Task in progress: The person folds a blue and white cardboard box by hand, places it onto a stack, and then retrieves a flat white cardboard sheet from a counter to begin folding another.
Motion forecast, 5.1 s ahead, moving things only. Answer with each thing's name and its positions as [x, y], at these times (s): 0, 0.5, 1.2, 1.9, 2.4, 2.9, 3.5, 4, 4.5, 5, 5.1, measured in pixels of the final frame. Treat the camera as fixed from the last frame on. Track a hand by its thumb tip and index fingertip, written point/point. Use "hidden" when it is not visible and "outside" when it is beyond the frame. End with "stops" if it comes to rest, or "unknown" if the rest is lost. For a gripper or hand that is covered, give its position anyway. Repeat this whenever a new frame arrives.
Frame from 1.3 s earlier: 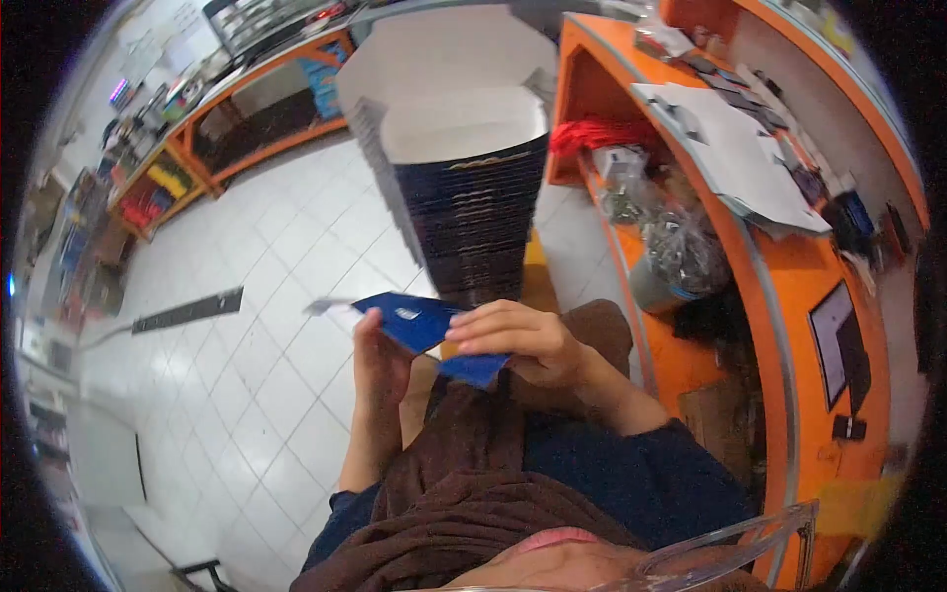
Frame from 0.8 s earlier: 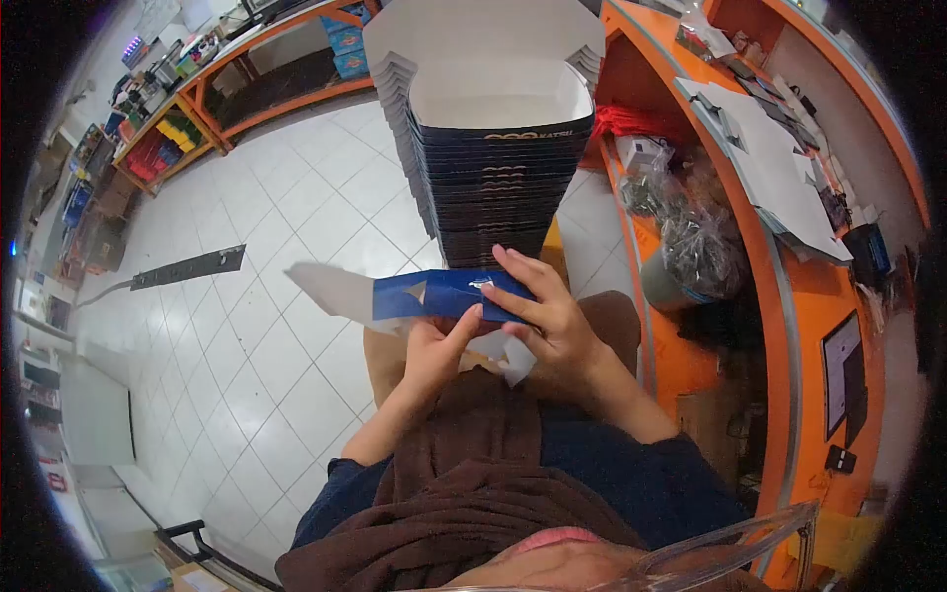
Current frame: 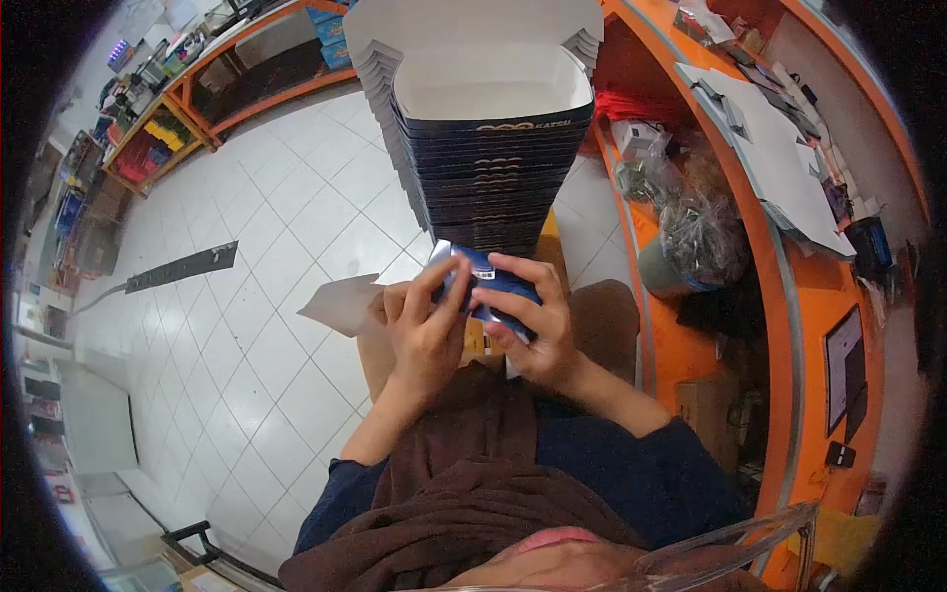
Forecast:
blue and white cardboard box: [471, 296] [401, 293] [407, 318] [444, 298] [480, 329] [443, 293] [498, 47] [495, 38] stops
left hand: [470, 310]/[458, 266] [418, 325]/[400, 291] [443, 327]/[424, 303] [473, 350]/[459, 322] [458, 364]/[456, 322] [327, 328]/[319, 248] [401, 117]/[397, 89] [414, 116]/[385, 92] [419, 117]/[397, 62] stops
right hand: [484, 330]/[479, 296] [471, 377]/[455, 255] [467, 337]/[469, 304] [491, 336]/[486, 312] [527, 346]/[511, 329] [607, 302]/[557, 227] [593, 108]/[605, 69] [583, 111]/[601, 49] [583, 115]/[587, 62] [586, 114]/[592, 69] [586, 113]/[593, 72]

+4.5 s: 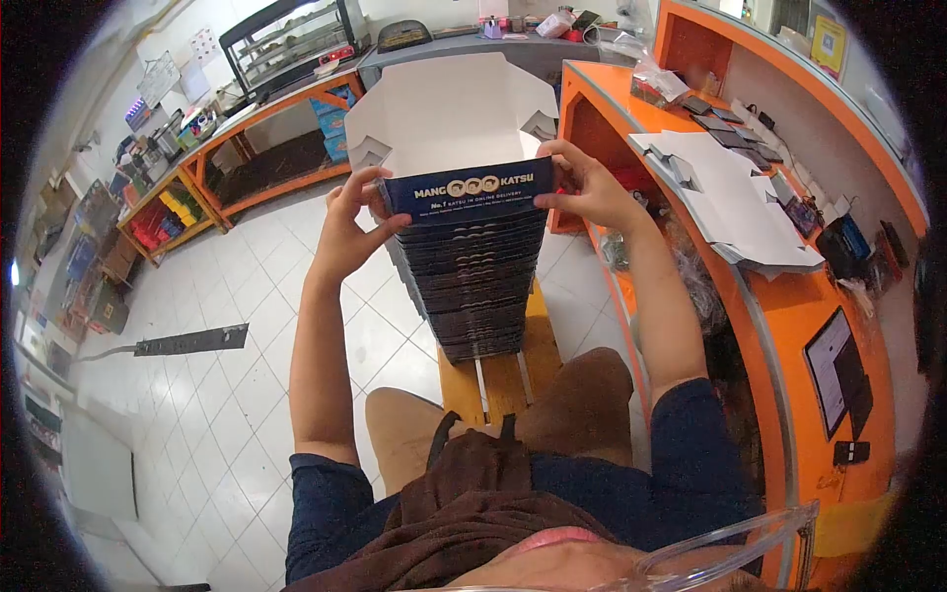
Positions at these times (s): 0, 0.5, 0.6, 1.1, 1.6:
left hand: [409, 222]/[389, 177] [409, 223]/[388, 180] [408, 223]/[387, 179] [401, 214]/[391, 191] [393, 187]/[395, 170]
right hand: [537, 207]/[536, 161] [540, 205]/[542, 165] [540, 205]/[543, 168] [540, 199]/[548, 188] [529, 180]/[529, 156]

